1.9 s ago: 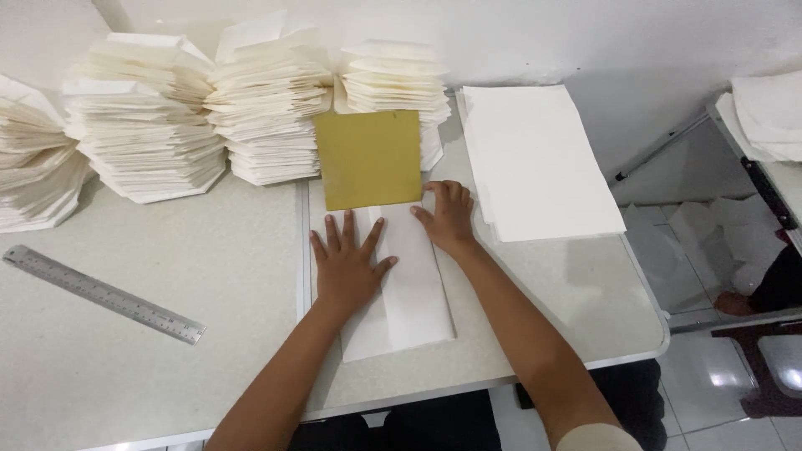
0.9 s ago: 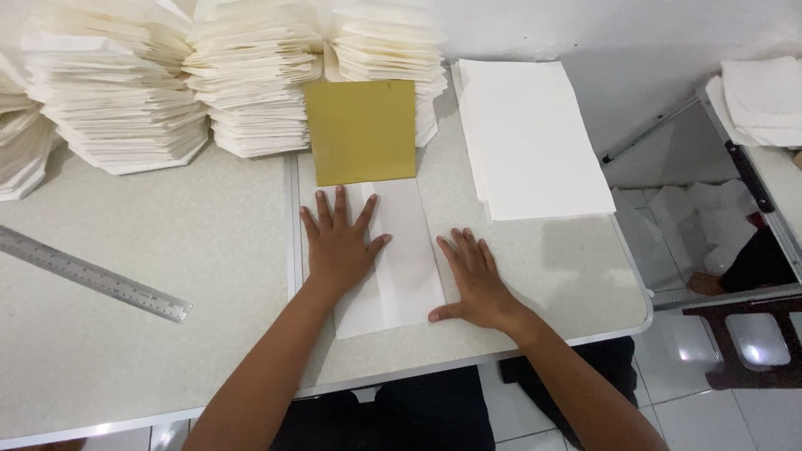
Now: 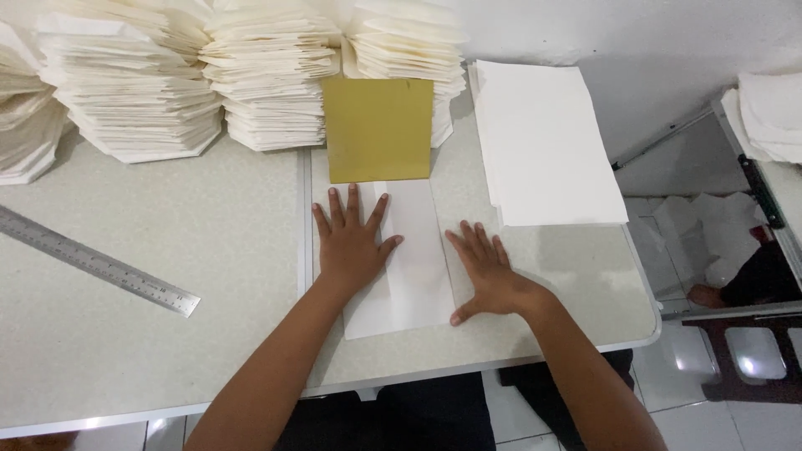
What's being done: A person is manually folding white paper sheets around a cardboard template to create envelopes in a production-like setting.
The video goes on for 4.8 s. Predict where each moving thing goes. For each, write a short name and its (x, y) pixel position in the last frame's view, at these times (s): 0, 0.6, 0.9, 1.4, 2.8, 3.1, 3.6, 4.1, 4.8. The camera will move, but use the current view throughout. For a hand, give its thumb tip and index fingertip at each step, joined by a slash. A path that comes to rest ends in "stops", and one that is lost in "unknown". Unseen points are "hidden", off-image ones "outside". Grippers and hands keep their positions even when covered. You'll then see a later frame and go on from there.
mustard-yellow cardboard template: (378, 130) (378, 130) (378, 130) (387, 188) (386, 208) (382, 203) stops
folded white paper sheet: (392, 259) (392, 259) (392, 259) (392, 259) (392, 259) (387, 292) stops
left hand: (400, 234)/(384, 197) (401, 234)/(382, 197) (401, 234)/(382, 198) (397, 239)/(366, 201) (378, 233)/(372, 197) (372, 222)/(366, 190) stops
right hand: (443, 327)/(447, 235) (412, 234)/(417, 202) (411, 200)/(428, 164) (418, 205)/(423, 171) (428, 208)/(413, 187) (427, 220)/(413, 193) (363, 381)/(348, 356) (364, 365)/(375, 323) (352, 358)/(368, 324)

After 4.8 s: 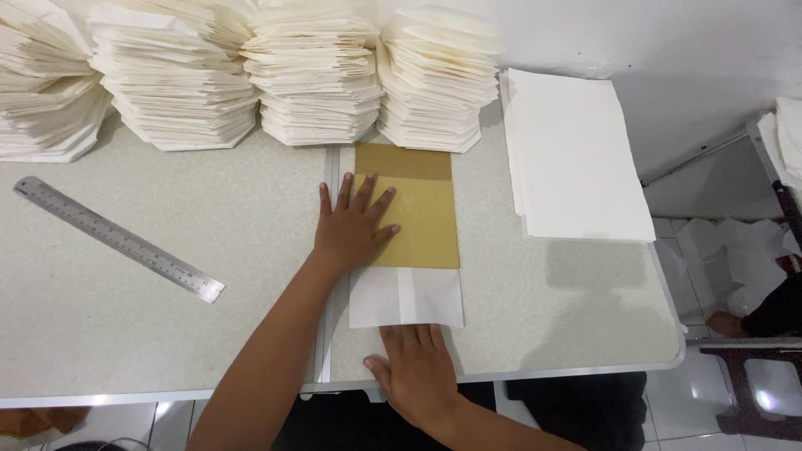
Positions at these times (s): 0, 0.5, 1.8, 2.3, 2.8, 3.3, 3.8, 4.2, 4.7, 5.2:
folded white paper sheet: (406, 294) (406, 293) (409, 268) stops
left hand: (397, 224)/(391, 189) (397, 225)/(391, 188) (401, 231)/(406, 217) (415, 242)/(419, 239) (413, 233)/(414, 237) (411, 227)/(408, 236) (407, 224)/(403, 231) (405, 220)/(396, 229) (404, 221)/(387, 218) (405, 225)/(402, 226)
right hand: (367, 357)/(385, 325) (364, 357)/(375, 327) (367, 328)/(400, 281) (369, 324)/(402, 275) (418, 270)/(425, 253) (420, 231)/(415, 234) (417, 226)/(421, 238) (418, 224)/(427, 237) (419, 222)/(430, 225) (414, 222)/(418, 236)

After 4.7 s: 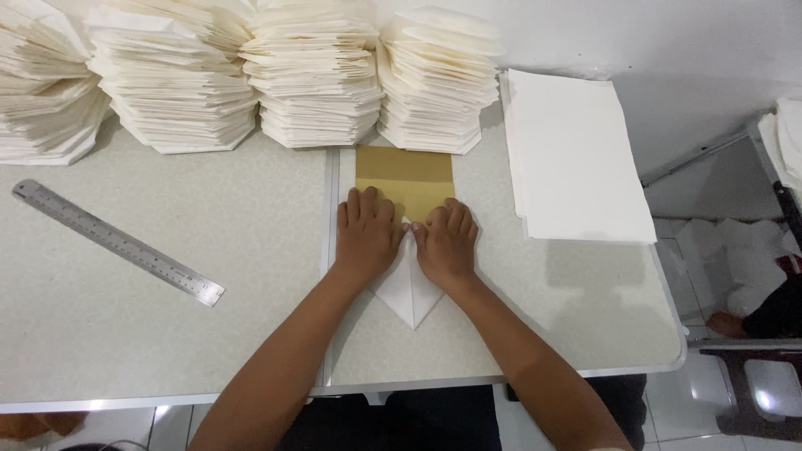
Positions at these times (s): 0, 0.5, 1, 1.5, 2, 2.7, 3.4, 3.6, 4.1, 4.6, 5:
folded white paper sheet: (410, 274) (409, 272) (408, 272) (407, 271) (408, 271) (411, 273) (411, 276) (411, 275) (411, 273) (410, 274) (406, 292)
left hand: (403, 224)/(387, 220) (404, 227)/(402, 228) (405, 219)/(405, 222) (407, 222)/(406, 225) (403, 221)/(393, 217) (406, 218)/(383, 201) (407, 218)/(384, 202) (406, 220)/(384, 202) (407, 218)/(385, 202) stops
right hand: (418, 224)/(429, 227) (413, 225)/(418, 239) (410, 234)/(412, 235) (405, 227)/(406, 234) (409, 219)/(415, 227) (430, 241)/(451, 234) (410, 320)/(441, 268) (413, 320)/(438, 268) (413, 308)/(433, 253) (410, 332)/(429, 244) (373, 276)/(402, 216)

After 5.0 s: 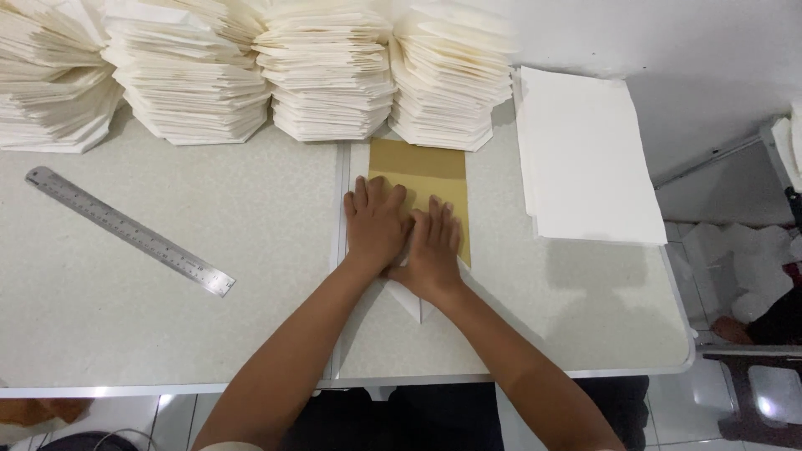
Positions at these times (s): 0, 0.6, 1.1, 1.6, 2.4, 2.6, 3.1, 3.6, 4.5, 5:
folded white paper sheet: (414, 288) (412, 267) (408, 269) (414, 263) (419, 272) (419, 269) (418, 275) (421, 288) stops
left hand: (409, 219)/(400, 201) (418, 216)/(394, 176) (393, 199)/(385, 175) (387, 235)/(378, 187) (406, 255)/(396, 246) (406, 245)/(397, 244) (399, 249)/(398, 245) (397, 265)/(401, 260) (415, 282)/(407, 249) (415, 286)/(407, 259)
right hand: (382, 271)/(411, 212) (379, 277)/(422, 214) (389, 239)/(423, 198) (414, 204)/(452, 178) (428, 256)/(445, 257) (432, 254)/(446, 260) (435, 254)/(440, 252) (438, 269)/(436, 265) (424, 288)/(449, 266) (419, 288)/(435, 264)

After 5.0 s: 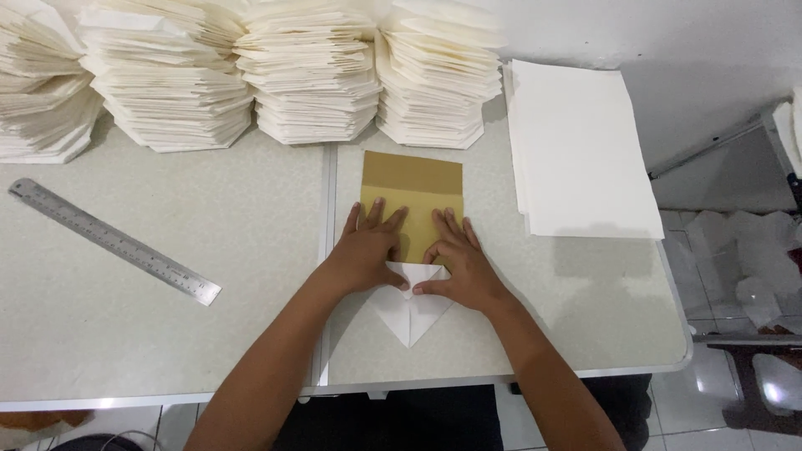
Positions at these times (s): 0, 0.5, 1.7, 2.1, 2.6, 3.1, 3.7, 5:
mustard-yellow cardboard template: (412, 215) (412, 212) (400, 203) stops
folded white paper sheet: (410, 297) (411, 294) (401, 274) (407, 273) (407, 272) stops
left hand: (405, 290)/(397, 263) (411, 276)/(399, 269) (400, 248)/(387, 240) (403, 284)/(398, 242) (392, 276)/(408, 265) (396, 280)/(409, 270) stops
right hand: (410, 292)/(426, 266) (424, 268)/(432, 272) (410, 274)/(394, 255) (417, 273)/(401, 253) (416, 272)/(400, 263) (412, 278)/(399, 263) (406, 288)/(408, 291) (400, 312)/(411, 308)

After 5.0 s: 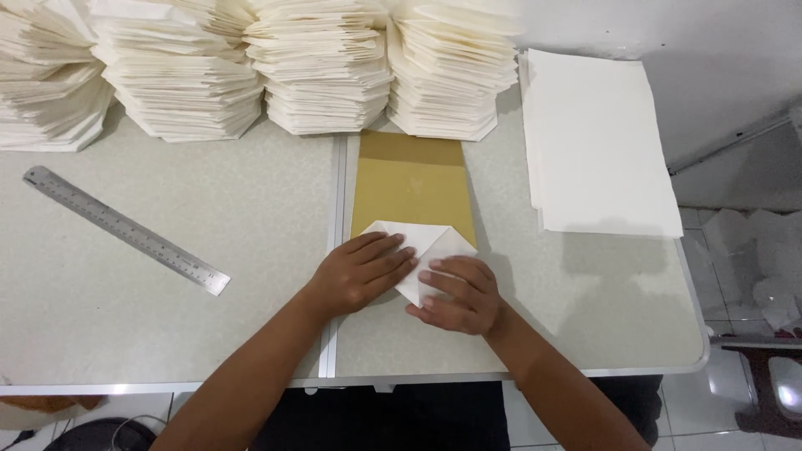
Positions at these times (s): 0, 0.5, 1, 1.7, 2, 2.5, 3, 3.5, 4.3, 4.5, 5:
folded white paper sheet: (417, 259) (422, 262) (414, 263) (411, 264) (411, 264) (410, 260) (411, 269) (409, 274) stops
left hand: (405, 276)/(420, 266) (406, 280)/(424, 271) (404, 280)/(413, 270) (404, 268)/(405, 266) (403, 261)/(404, 263) (397, 260)/(387, 229) (394, 262)/(394, 257) (388, 286)/(394, 277) (399, 278)/(400, 231) (382, 275)/(371, 203) (372, 280)/(349, 201)
right hand: (407, 305)/(419, 302) (412, 314)/(410, 315) (420, 278)/(419, 271) (408, 272)/(417, 273) (412, 264)/(418, 266) (414, 260)/(419, 230) (416, 263)/(422, 259) (424, 283)/(425, 275) (411, 282)/(429, 227) (426, 285)/(445, 224) (440, 246)/(466, 208)

